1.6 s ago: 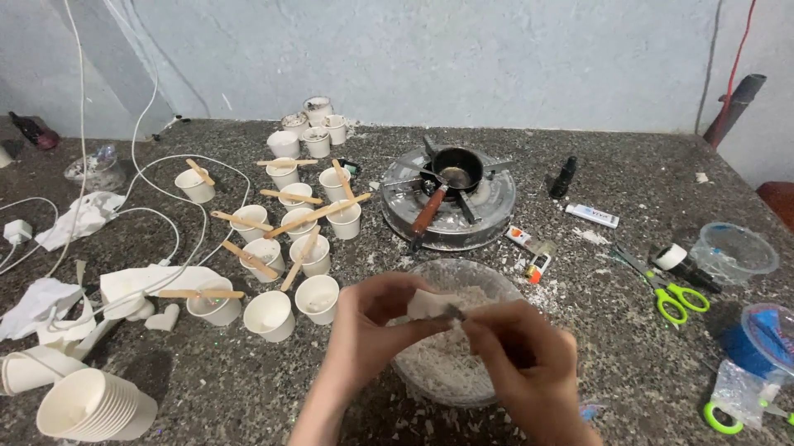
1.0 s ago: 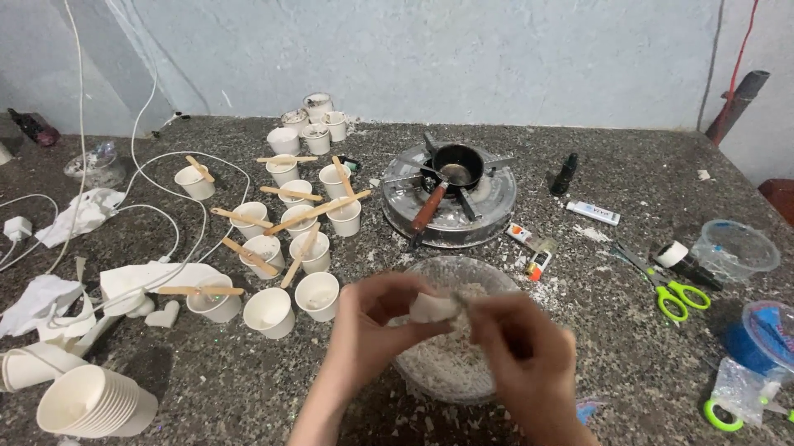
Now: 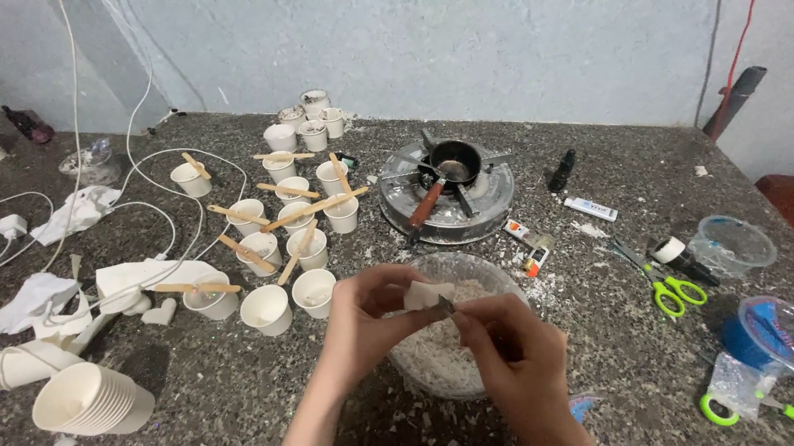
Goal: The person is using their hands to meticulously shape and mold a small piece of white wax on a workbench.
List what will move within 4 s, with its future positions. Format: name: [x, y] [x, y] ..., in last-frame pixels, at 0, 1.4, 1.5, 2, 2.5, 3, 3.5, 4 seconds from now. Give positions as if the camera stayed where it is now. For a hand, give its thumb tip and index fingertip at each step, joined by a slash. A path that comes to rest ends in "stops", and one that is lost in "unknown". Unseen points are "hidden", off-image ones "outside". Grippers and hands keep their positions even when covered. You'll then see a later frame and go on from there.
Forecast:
small white wax piece: [428, 295] [427, 294] [427, 296] [428, 296] [411, 276] [407, 267] [415, 277] [431, 300]
small metal blade: [448, 306] [445, 306] [447, 304] [445, 303] [464, 284] [488, 282] [454, 286] [428, 315]
left hand: [443, 312]/[428, 284] [442, 306]/[431, 283] [440, 307]/[430, 284] [440, 306]/[431, 280] [424, 300]/[413, 266] [416, 287]/[409, 257] [427, 294]/[410, 269] [424, 314]/[420, 305]
right hand: [461, 323]/[459, 313] [460, 323]/[459, 311] [459, 320]/[458, 314] [457, 321]/[456, 315] [475, 301]/[472, 304] [497, 288]/[484, 268] [480, 314]/[462, 280] [468, 344]/[443, 322]

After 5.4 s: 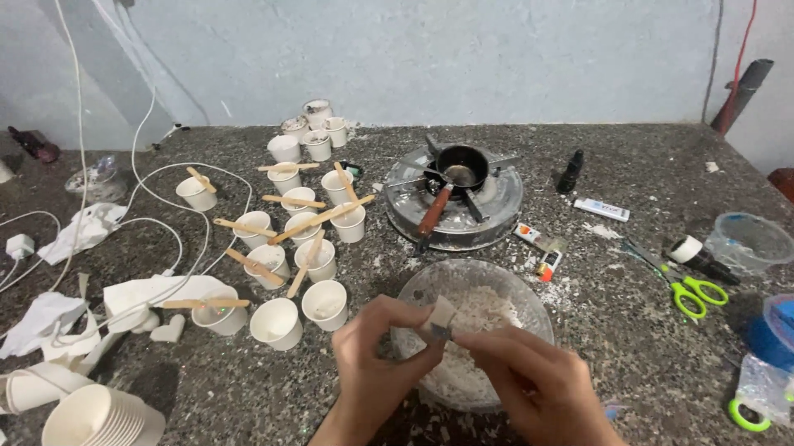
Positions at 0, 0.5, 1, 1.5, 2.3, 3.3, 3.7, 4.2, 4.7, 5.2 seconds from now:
small white wax piece: [439, 317] [439, 322] [445, 338] [446, 329] [443, 324] [445, 337] [442, 324] [445, 333] [444, 333] [443, 325]
small metal blade: [442, 332] [446, 327] [481, 293] [449, 346] [446, 342] [458, 329] [447, 342] [456, 329] [476, 315] [446, 344]
left hand: [441, 330]/[425, 323] [442, 334]/[431, 328] [456, 348]/[430, 342] [449, 339]/[437, 334] [445, 339]/[429, 332] [455, 345]/[440, 335] [441, 334]/[428, 330] [454, 347]/[435, 336] [455, 350]/[437, 337] [446, 342]/[426, 334]
right hand: [481, 357]/[460, 336] [483, 354]/[462, 332] [509, 328]/[491, 307] [476, 358]/[463, 346] [476, 360]/[462, 347] [482, 347]/[475, 336] [473, 358]/[462, 346] [480, 348]/[471, 332] [496, 337]/[490, 326] [472, 359]/[459, 348]

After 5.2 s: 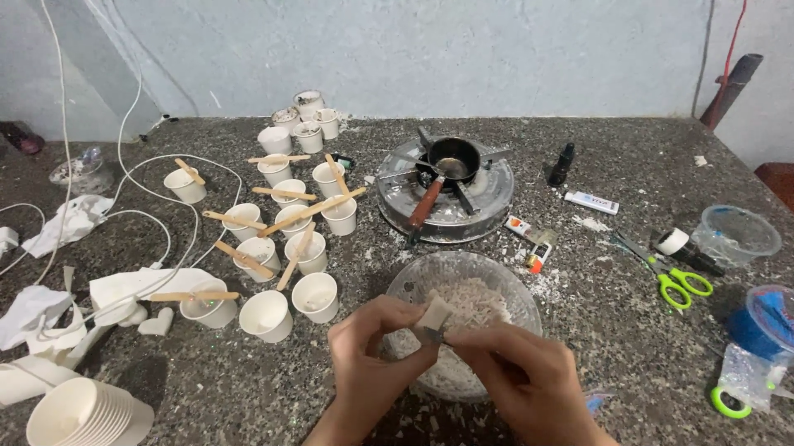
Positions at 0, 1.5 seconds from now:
small metal blade: [435, 336] [453, 314]
right hand: [461, 351]/[448, 339] [482, 332]/[470, 320]

